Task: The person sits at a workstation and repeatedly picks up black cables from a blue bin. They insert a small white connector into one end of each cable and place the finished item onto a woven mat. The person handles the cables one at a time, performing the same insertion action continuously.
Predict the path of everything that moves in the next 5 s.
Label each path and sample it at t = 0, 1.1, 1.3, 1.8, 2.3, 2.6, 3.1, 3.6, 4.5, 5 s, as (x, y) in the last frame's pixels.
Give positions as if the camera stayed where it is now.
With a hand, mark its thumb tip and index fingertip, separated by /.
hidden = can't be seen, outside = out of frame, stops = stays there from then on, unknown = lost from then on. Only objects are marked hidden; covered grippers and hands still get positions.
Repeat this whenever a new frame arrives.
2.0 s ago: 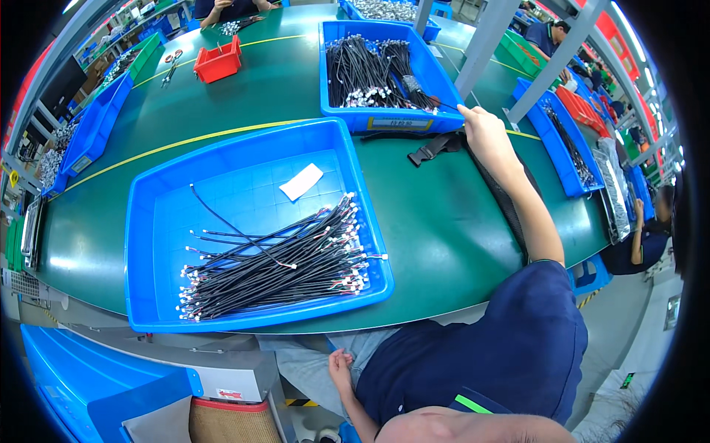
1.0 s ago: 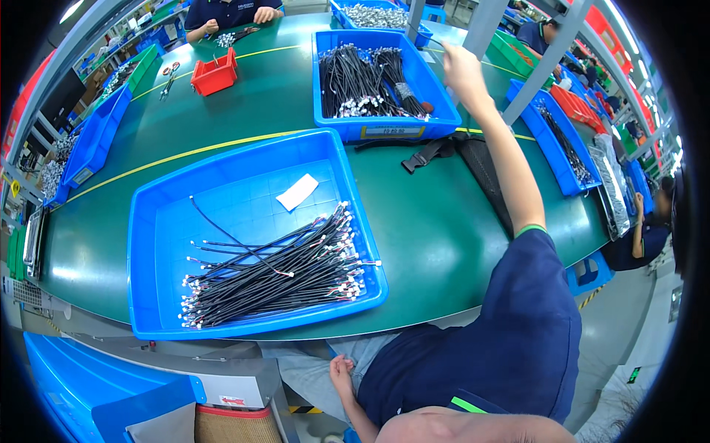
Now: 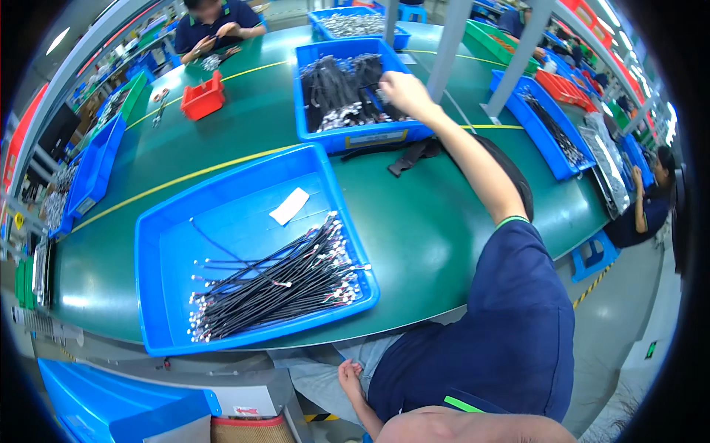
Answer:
black cable with white connectors: (377, 80) (370, 40) (364, 51) hidden hidden hidden hidden hidden hidden hidden
black cable with white connectors: (231, 254) (231, 254) (231, 254) (231, 254) (231, 254) (231, 254) (231, 254) (231, 254) (212, 239) (244, 360)
left hand: (347, 363)/(349, 359) (342, 363)/(343, 359) (340, 364)/(342, 360) (347, 361)/(349, 357) (354, 353)/(355, 349) (353, 349)/(355, 344) stops
right hand: (382, 85)/(384, 87) (380, 53)/(379, 52) (356, 60)/(354, 54) (321, 104)/(339, 94) (282, 241)/(258, 221) (259, 250)/(247, 231) (260, 230)/(268, 225) (259, 225)/(265, 222) (242, 201)/(246, 201) (112, 270)/(101, 252)

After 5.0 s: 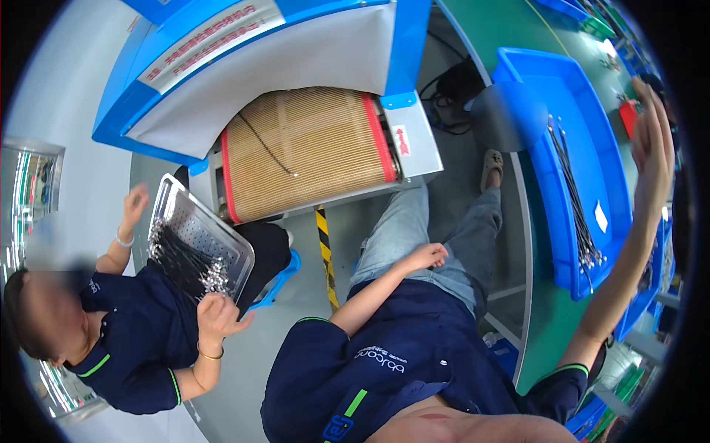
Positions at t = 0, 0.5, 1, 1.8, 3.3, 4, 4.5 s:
black cable with white connectors: (509, 163) (377, 197) (377, 212) (434, 220) (433, 216) (397, 209) (397, 207)
left hand: (443, 253)/(446, 256) (371, 212)/(367, 186) (313, 201)/(324, 197) (371, 222)/(372, 214) (376, 226)/(377, 220) (320, 225)/(319, 219) (317, 227)/(317, 221)
right hand: (648, 107)/(640, 84) (400, 208)/(385, 204) (432, 218)/(420, 217) (404, 226)/(402, 214) (407, 223)/(407, 216) (457, 211)/(458, 205) (455, 214)/(456, 210)

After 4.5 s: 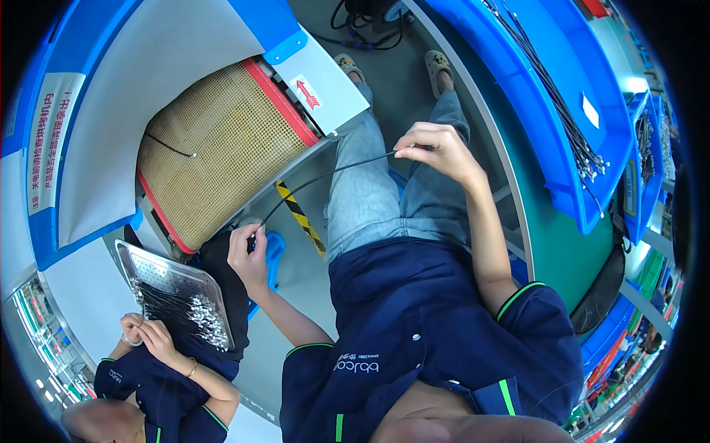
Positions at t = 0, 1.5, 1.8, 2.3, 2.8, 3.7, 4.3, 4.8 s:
black cable with white connectors: (327, 175) (319, 195) (320, 195) (315, 195) (300, 185) (228, 128) (236, 109) (236, 109)
left hand: (260, 228)/(256, 225) (246, 241)/(242, 239) (246, 240)/(241, 237) (243, 235)/(239, 234) (233, 217)/(229, 215) (182, 131)/(173, 124) outside outside
right hand: (400, 155)/(401, 148) (394, 169)/(393, 157) (395, 174)/(397, 163) (390, 178)/(393, 168) (381, 171)/(386, 162) (305, 149)/(309, 137) (565, 101)/(574, 93) (536, 106)/(540, 105)

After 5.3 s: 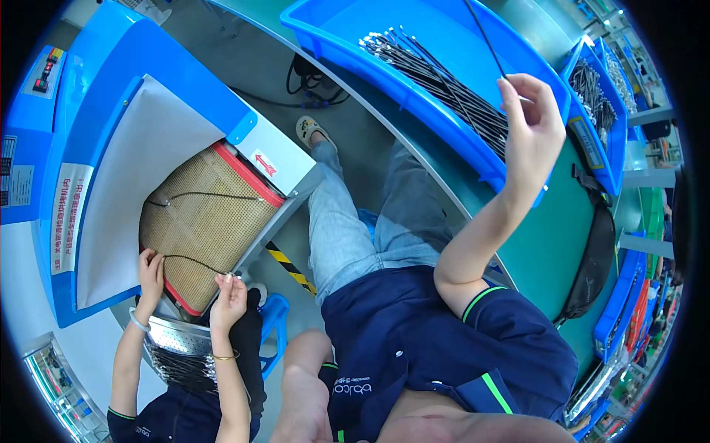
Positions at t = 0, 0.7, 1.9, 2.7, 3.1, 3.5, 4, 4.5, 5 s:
black cable with white connectors: (494, 55) (324, 212) (341, 209) (339, 209) (340, 210) (345, 208) (344, 208) (294, 220) (281, 230)
left hand: (267, 379)/(267, 396) (266, 247)/(266, 236) (298, 241)/(289, 234) (296, 243)/(290, 238) (295, 246)/(291, 242) (300, 244)/(295, 239) (301, 242)/(296, 236) (242, 272)/(237, 270) (232, 287)/(226, 285)
right hand: (494, 83)/(499, 81) (324, 220)/(318, 212) (324, 224)/(318, 218) (321, 226)/(318, 220) (323, 226)/(319, 220) (318, 236)/(311, 230) (320, 231)/(315, 225) (348, 196)/(344, 188) (343, 195)/(342, 188)

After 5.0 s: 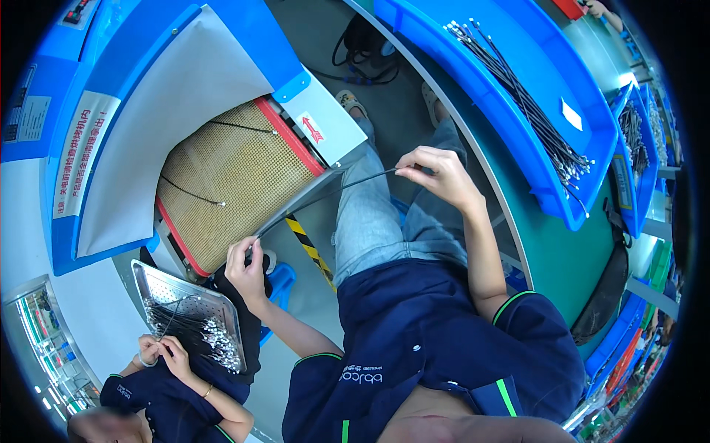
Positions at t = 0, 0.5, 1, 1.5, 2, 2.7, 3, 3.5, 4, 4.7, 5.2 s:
black cable with white connectors: (327, 194) (326, 202) (280, 181) (247, 156) (245, 148) (225, 141) stops
black cable with white connectors: hidden hidden hidden hidden hidden hidden (527, 106) (431, 146) (360, 187) (378, 191) (374, 192)
left hand: (257, 241)/(251, 238) (252, 244)/(248, 241) (221, 197)/(218, 194) (204, 162)/(202, 160) (203, 153)/(197, 145) (337, 235)/(339, 228) (347, 230)/(350, 222) (307, 221)/(294, 207) (303, 232)/(298, 223) (333, 219)/(326, 215) (333, 218)/(326, 211)
right hand: (403, 175)/(404, 167) (400, 184)/(401, 178) (358, 178)/(363, 171) (304, 168)/(309, 162) (310, 165)/(312, 150) (525, 123)/(527, 116) (533, 116)/(537, 119) (458, 155)/(457, 146) (372, 189)/(364, 182) (356, 210)/(349, 202) (358, 206)/(348, 201)

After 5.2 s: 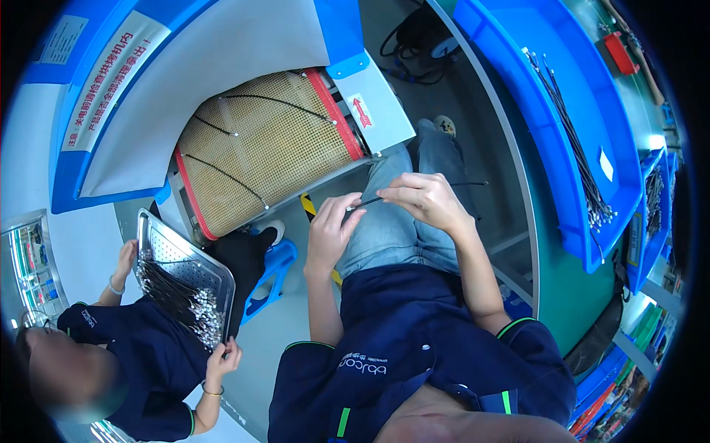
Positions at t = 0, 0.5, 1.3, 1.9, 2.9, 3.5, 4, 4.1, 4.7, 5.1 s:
black cable with white connectors: (410, 190) (412, 192) (404, 199) (360, 186) (347, 199) (288, 133) (291, 119) (290, 121) (281, 113) (281, 113)
left hand: (362, 209)/(357, 200) (358, 211)/(357, 206) (349, 216)/(348, 211) (288, 222)/(285, 218) (266, 228)/(263, 224) (235, 130)/(232, 128) (243, 111)/(241, 106) (244, 110)/(241, 102) (280, 166)/(279, 157) (333, 202)/(337, 195)
right hand: (391, 202)/(383, 194) (391, 205)/(384, 196) (381, 209)/(374, 201) (431, 175)/(430, 166) (425, 189)/(427, 184) (353, 168)/(356, 162) (343, 155)/(349, 148) (344, 155)/(350, 147) (581, 162)/(584, 158) (564, 158)/(564, 155)

